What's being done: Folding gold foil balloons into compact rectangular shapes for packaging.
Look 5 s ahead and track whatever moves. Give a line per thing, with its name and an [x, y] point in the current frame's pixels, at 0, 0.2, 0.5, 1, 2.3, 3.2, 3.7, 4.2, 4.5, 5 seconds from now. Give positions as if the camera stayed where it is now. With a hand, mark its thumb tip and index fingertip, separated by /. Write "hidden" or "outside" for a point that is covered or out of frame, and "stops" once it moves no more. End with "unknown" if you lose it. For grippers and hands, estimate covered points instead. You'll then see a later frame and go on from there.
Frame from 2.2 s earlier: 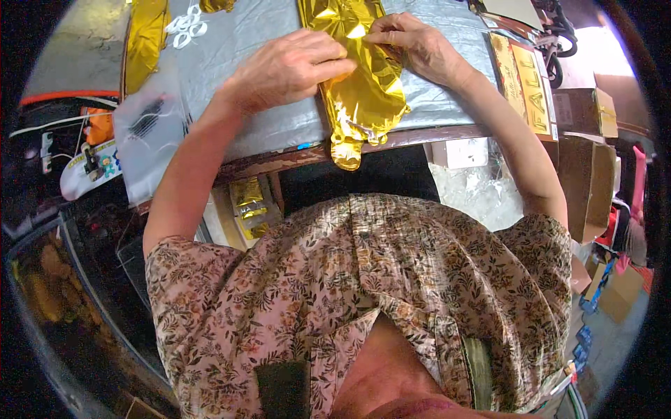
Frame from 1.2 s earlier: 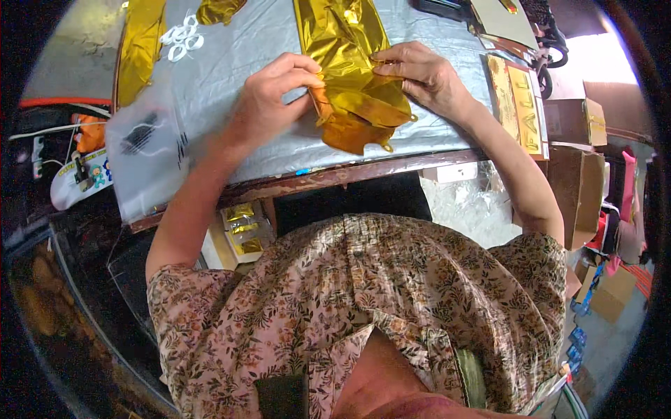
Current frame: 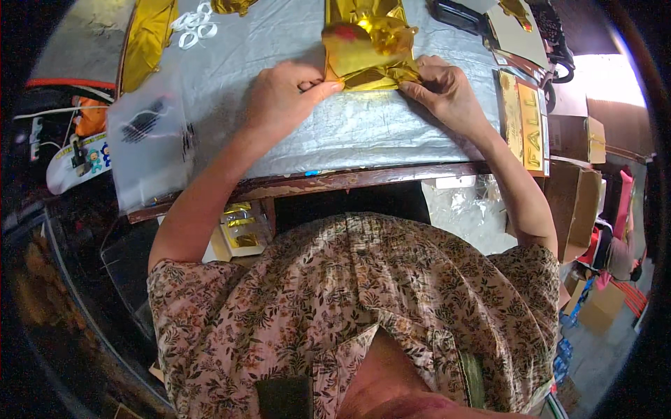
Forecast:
gold foil balloon: [368, 48] [366, 46] [368, 47] [368, 51] [372, 34] [374, 36] [378, 33] [382, 32] [382, 31] [378, 43]
left hand: [336, 87]/[318, 85] [337, 85]/[322, 80] [333, 82]/[317, 79] [336, 76]/[315, 79] [342, 80]/[347, 52] [339, 71]/[328, 63] [340, 45]/[334, 45] [348, 46]/[330, 35] [343, 53]/[325, 30] [346, 63]/[341, 51]
right hand: [403, 88]/[406, 85] [406, 86]/[410, 83] [408, 85]/[420, 88] [407, 88]/[420, 91] unknown

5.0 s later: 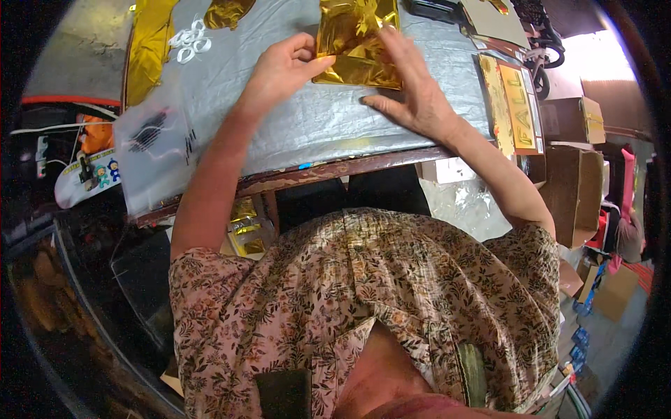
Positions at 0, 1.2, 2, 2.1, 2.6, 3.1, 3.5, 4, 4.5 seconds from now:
gold foil balloon: [358, 42] [365, 100] [368, 93] stops
left hand: [331, 63]/[326, 53] [353, 77]/[361, 62] [351, 65]/[358, 41] [352, 66]/[356, 39] [341, 53]/[338, 44] [345, 58]/[337, 49] [340, 56]/[335, 48] [341, 63]/[332, 52] [340, 70]/[335, 54]
right hand: [371, 98]/[382, 32] [418, 102]/[398, 82] [381, 73]/[392, 80] [378, 73]/[389, 79] [363, 72]/[361, 72] [363, 72]/[356, 72] [359, 77]/[354, 80] [360, 78]/[352, 82] [357, 81]/[353, 86]

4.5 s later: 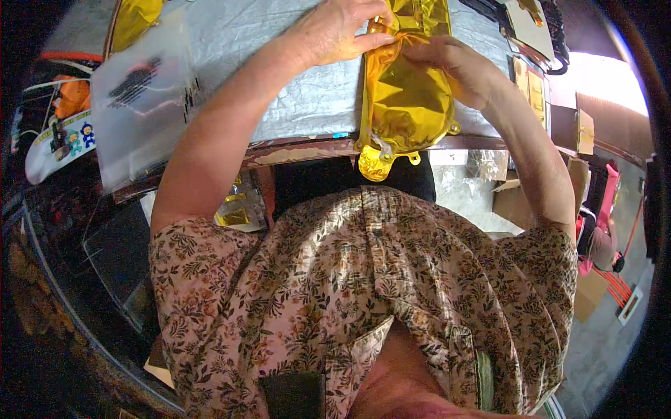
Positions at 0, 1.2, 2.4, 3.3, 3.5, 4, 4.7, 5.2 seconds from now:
gold foil balloon: [409, 67] [401, 70] [397, 50] [395, 59] stops
left hand: [387, 38]/[384, 20] [398, 54]/[412, 18] [395, 56]/[396, 11] [395, 54]/[393, 9] [392, 48]/[399, 8] [394, 46]/[411, 16] [392, 51]/[406, 25] [394, 53]/[411, 28]
right hand: [405, 53]/[393, 56] [422, 68]/[413, 49] outside outside outside [440, 76]/[429, 55] [417, 24]/outside outside

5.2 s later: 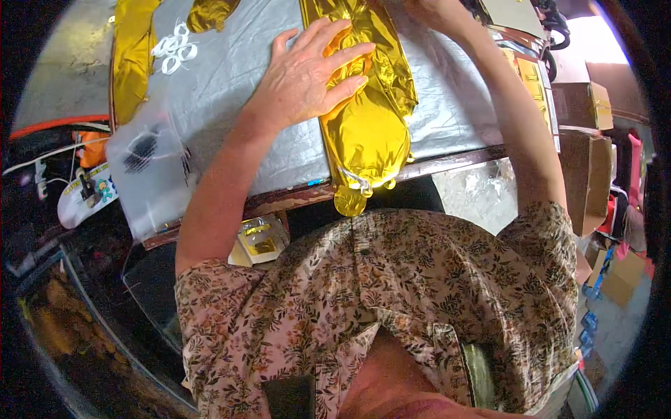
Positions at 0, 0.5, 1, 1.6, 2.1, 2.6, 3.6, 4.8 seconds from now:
gold foil balloon: [365, 84] [369, 91] [366, 89] [364, 94] [361, 95] [360, 92] [361, 50] [345, 32]
left hand: [360, 81]/[371, 49] [363, 79]/[374, 38] [359, 78]/[374, 46] [362, 80]/[369, 41] [361, 85]/[368, 37] [305, 110]/[329, 97] [321, 101]/[317, 84] [326, 88]/[315, 79]
right hand: outside [405, 45]/[391, 29] [401, 28]/[388, 4] [437, 101]/[410, 81] [395, 84]/[372, 65] [396, 78]/[368, 64] [398, 87]/[387, 70] [384, 81]/[378, 61]

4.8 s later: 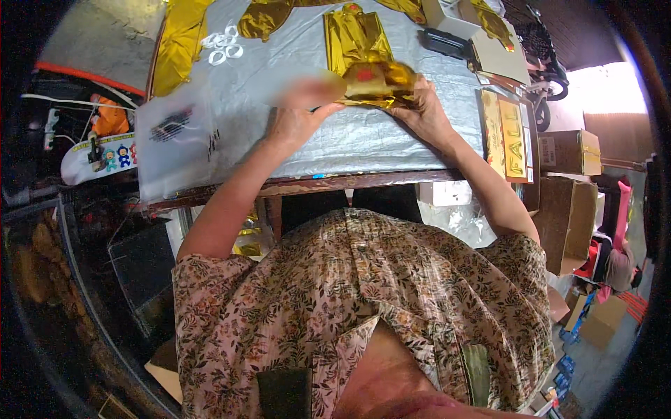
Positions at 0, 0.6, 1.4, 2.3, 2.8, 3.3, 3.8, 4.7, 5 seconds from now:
gold foil balloon: [363, 65] [365, 60] [363, 66] [363, 65] [362, 64] [367, 62] [366, 65] [350, 93] [350, 99]
left hand: [340, 106]/[332, 98] [338, 108]/[327, 98] [333, 98]/[323, 91] [338, 94]/[320, 84] [337, 94]/[321, 87] [341, 98]/[336, 81] [324, 89]/[335, 83] [330, 67]/[330, 56] [325, 70]/[341, 53]
right hand: [386, 109]/[384, 92] [379, 103]/[381, 91] [400, 102]/[404, 102] [400, 99]/[405, 97] [368, 131]/[364, 90] [364, 138]/[367, 91] [391, 68]/[386, 50] [366, 69]/[372, 57] [361, 74]/[365, 63]

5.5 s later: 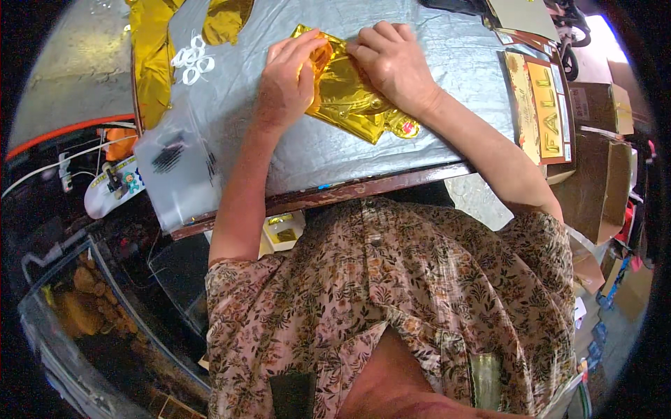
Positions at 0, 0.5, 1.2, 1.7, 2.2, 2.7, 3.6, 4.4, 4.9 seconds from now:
gold foil balloon: [346, 88] [350, 88] [358, 90] [344, 83] [344, 91] [342, 90] [336, 83] [331, 74] [336, 80]
left hand: [304, 61]/[324, 40] [313, 66]/[337, 47] [314, 65]/[344, 44] [317, 49]/[352, 38] [331, 62]/[353, 47] [333, 60]/[355, 49] [298, 124]/[314, 104] [289, 111]/[324, 93] [296, 115]/[329, 98]
right hand: [362, 63]/[351, 47] [381, 80]/[375, 62] [424, 95]/[413, 81] [401, 59]/[358, 44] [428, 91]/[387, 91] [418, 71]/[376, 62] [399, 57]/[371, 66] [395, 71]/[373, 68] [391, 77]/[370, 66]

